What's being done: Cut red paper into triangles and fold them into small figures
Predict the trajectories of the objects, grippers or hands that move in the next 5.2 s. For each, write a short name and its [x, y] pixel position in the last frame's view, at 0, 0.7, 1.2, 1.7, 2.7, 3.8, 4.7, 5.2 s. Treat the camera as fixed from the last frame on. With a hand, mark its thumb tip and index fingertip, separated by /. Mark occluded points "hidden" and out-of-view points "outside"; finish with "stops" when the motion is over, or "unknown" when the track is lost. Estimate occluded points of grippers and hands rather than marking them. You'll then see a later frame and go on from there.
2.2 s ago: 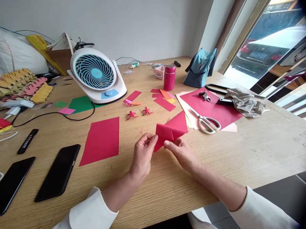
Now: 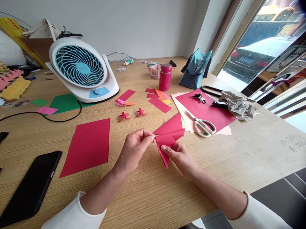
folded red paper triangle: [166, 142] [167, 143] [168, 144] [165, 147] [159, 142] [155, 133] stops
left hand: [154, 136]/[154, 141] [160, 144]/[157, 146] [157, 146]/[155, 150] [156, 153]/[148, 157] [158, 153]/[155, 152] [154, 144]/[148, 148] stops
right hand: [161, 147]/[157, 146] [161, 149]/[164, 154] [161, 150]/[164, 156] [160, 155]/[167, 160] [160, 154]/[163, 155] [168, 137]/[168, 141] [169, 136]/[167, 142] [171, 135]/[166, 141]

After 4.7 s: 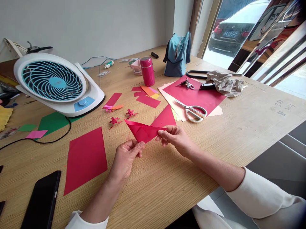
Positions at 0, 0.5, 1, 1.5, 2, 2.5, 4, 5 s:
folded red paper triangle: [143, 132] [143, 132] [147, 133] [148, 134] [147, 134] [149, 134] [152, 138] [151, 139]
left hand: [147, 143]/[142, 147] [146, 142]/[142, 147] [150, 144]/[147, 149] [150, 144]/[144, 151] [149, 143]/[145, 148] [150, 143]/[146, 150] [148, 143]/[142, 151] [139, 140]/[133, 145]
right hand: [157, 131]/[158, 137] [159, 129]/[158, 137] [148, 145]/[152, 148] [146, 146]/[155, 150] [145, 148]/[153, 148] [145, 150]/[153, 154] [146, 151]/[149, 154] [146, 151]/[150, 153]

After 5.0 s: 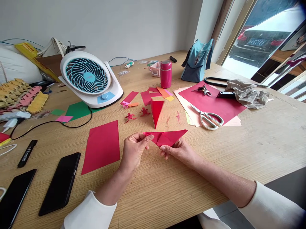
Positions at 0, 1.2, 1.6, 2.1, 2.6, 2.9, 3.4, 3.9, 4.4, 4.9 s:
folded red paper triangle: [165, 137] [161, 139] [159, 140] [162, 135] [159, 136] [167, 145] [152, 141] [120, 145] [112, 149] [112, 149]
red paper triangle: [157, 111] [157, 111] [157, 111] [157, 111] [157, 111] [157, 111] [157, 111] [140, 114] [153, 101] [151, 127]
left hand: [154, 136]/[148, 141] [162, 140]/[158, 147] [157, 137]/[154, 142] [162, 140]/[157, 147] [156, 136]/[153, 140] [161, 142]/[156, 148] [145, 137]/[144, 141] [120, 141]/[123, 136] [139, 128]/[141, 123] [131, 121]/[136, 117]
right hand: [160, 147]/[162, 151] [159, 151]/[159, 155] [157, 154]/[160, 158] [159, 149]/[160, 152] [169, 138]/[172, 141] [167, 143]/[169, 144] [162, 152]/[166, 158] [146, 133]/[143, 125] [165, 118]/[160, 109] [173, 135]/[162, 130]

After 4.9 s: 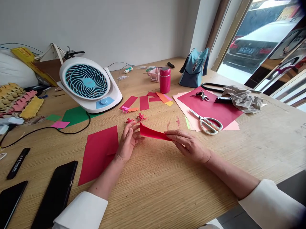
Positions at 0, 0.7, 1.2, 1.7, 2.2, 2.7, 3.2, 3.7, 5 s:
red paper triangle: [154, 134] [156, 142] [157, 145] [158, 152] [160, 152] [161, 152] [163, 151] [162, 149] [165, 150]
left hand: [132, 127]/[137, 122] [149, 144]/[153, 138] [152, 148]/[156, 148] [157, 151]/[157, 153] [157, 150]/[154, 153] [160, 155]/[160, 154] [161, 150]/[158, 154] [158, 145]/[158, 144] [162, 155]/[161, 155]
right hand: [175, 141]/[164, 136] [174, 147]/[164, 145] [169, 150]/[166, 146] [171, 149]/[170, 152] [173, 146]/[172, 149] [174, 149]/[174, 151] [174, 147]/[175, 150] [172, 145]/[174, 146] [175, 151]/[175, 149]

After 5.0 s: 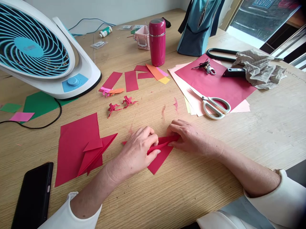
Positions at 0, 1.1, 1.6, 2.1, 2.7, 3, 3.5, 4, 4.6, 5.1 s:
red paper triangle: [159, 151] [157, 144] [156, 144] [157, 141] [153, 136] [154, 136] [155, 141] [153, 138] [157, 145] [157, 145]
left hand: [155, 149]/[154, 150] [152, 142]/[151, 144] [150, 135]/[149, 142] [148, 132]/[147, 141] [145, 132]/[144, 138] [146, 136]/[146, 142] [147, 138]/[147, 143] [143, 135]/[143, 143] [149, 138]/[149, 145] [147, 137]/[147, 145]
right hand: [172, 142]/[172, 140] [171, 138]/[170, 137] [173, 132]/[176, 132] [176, 128]/[177, 126] [179, 127]/[179, 126] [176, 129]/[175, 133] [176, 136]/[175, 138] [175, 133]/[173, 131] [172, 139]/[176, 140] [174, 138]/[174, 139]

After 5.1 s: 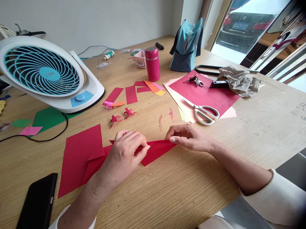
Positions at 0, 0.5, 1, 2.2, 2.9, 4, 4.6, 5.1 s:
red paper triangle: [155, 150] [155, 152] [156, 154] [153, 152] [118, 137] [118, 139] [150, 148] [150, 144]
left hand: [146, 143]/[145, 150] [147, 144]/[146, 151] [150, 147]/[151, 150] [150, 147]/[152, 149] [148, 146]/[153, 150] [147, 145]/[152, 149] [147, 142]/[151, 144] [154, 144]/[152, 145]
right hand: [168, 143]/[169, 144] [166, 142]/[169, 143] [166, 143]/[169, 145] [160, 144]/[162, 146] [165, 151]/[169, 153] [171, 152]/[169, 154] [161, 146]/[164, 145] [162, 145]/[166, 144]

